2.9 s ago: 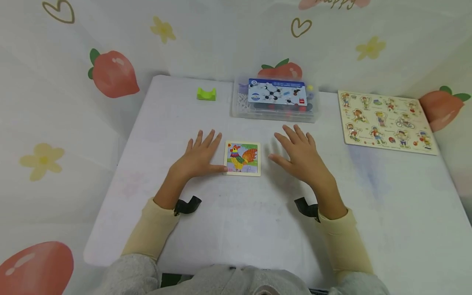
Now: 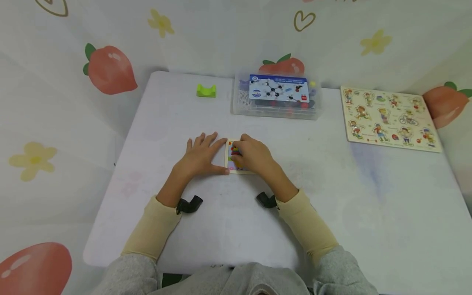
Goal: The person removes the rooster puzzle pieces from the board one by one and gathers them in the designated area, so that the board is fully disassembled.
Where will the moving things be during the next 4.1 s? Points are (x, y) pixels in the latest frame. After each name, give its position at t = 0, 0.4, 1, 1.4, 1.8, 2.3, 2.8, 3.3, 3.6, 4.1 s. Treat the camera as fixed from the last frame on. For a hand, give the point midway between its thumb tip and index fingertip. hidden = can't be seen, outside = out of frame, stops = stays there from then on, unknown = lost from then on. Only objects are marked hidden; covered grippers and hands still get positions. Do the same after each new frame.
rooster head puzzle piece with red sun: (232, 147) (232, 147) (233, 147) (234, 147) (234, 147) (234, 147) (232, 147) (237, 147) (241, 147) (252, 147)
right hand: (230, 153) (231, 152) (231, 149) (232, 149) (233, 144) (231, 144) (230, 144) (235, 143) (240, 143) (251, 142)

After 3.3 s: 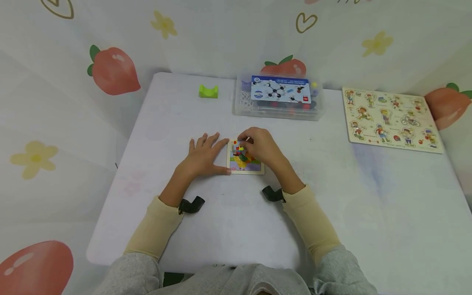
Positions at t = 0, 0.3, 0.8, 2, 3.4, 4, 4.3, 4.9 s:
rooster head puzzle piece with red sun: (239, 147) (243, 147) (254, 147) (277, 148) (277, 148) hidden hidden hidden
right hand: (237, 143) (242, 143) (253, 143) (276, 145) (274, 148) (256, 149) (244, 150) (242, 151)

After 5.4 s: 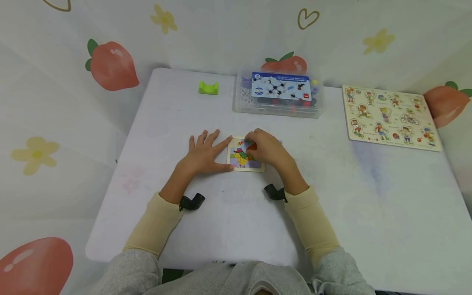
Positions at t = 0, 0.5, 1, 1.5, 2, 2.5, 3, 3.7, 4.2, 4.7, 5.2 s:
blue sky puzzle piece with red comb: (245, 144) (246, 143) (246, 143) (246, 143) (247, 143) (247, 143) (253, 143) (269, 143) (281, 143) (286, 143) (292, 145)
right hand: (243, 148) (244, 146) (243, 145) (245, 144) (247, 141) (249, 141) (255, 141) (272, 140) (286, 139) (291, 140) (298, 141)

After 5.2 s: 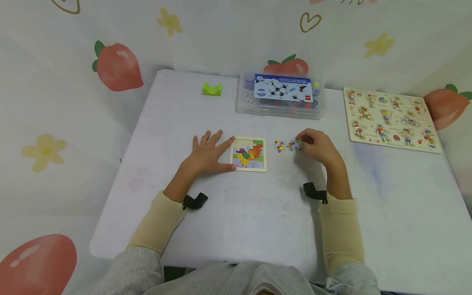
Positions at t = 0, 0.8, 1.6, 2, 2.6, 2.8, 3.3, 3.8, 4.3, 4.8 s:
right hand: (300, 142) (298, 143) (297, 147) (286, 144) (256, 150) (256, 151) (256, 149) (255, 146) (255, 144) (252, 146)

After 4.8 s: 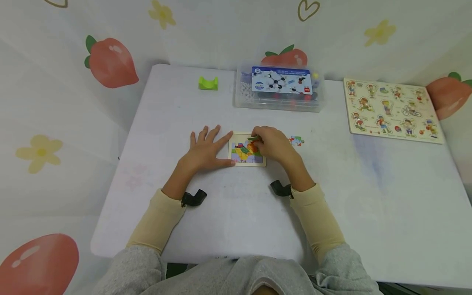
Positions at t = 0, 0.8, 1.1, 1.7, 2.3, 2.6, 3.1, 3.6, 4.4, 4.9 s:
green and orange tail puzzle piece: (254, 141) (256, 140) (263, 140) (297, 136) (316, 142) (313, 142) stops
right hand: (251, 142) (254, 137) (261, 138) (298, 132) (317, 139) (315, 139) (309, 140) stops

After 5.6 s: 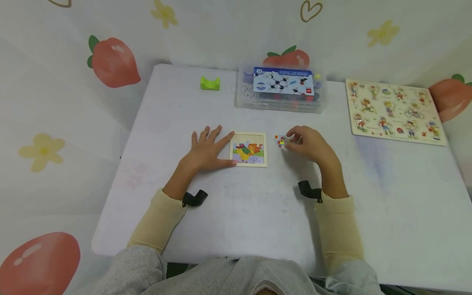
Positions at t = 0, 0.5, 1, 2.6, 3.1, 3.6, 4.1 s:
purple and yellow rooster chest puzzle piece: (239, 149) (239, 149) (238, 150) (238, 148) (239, 148) (249, 149) (265, 150)
right hand: (285, 142) (241, 151) (239, 151) (241, 146) (241, 145) (251, 146) (270, 147)

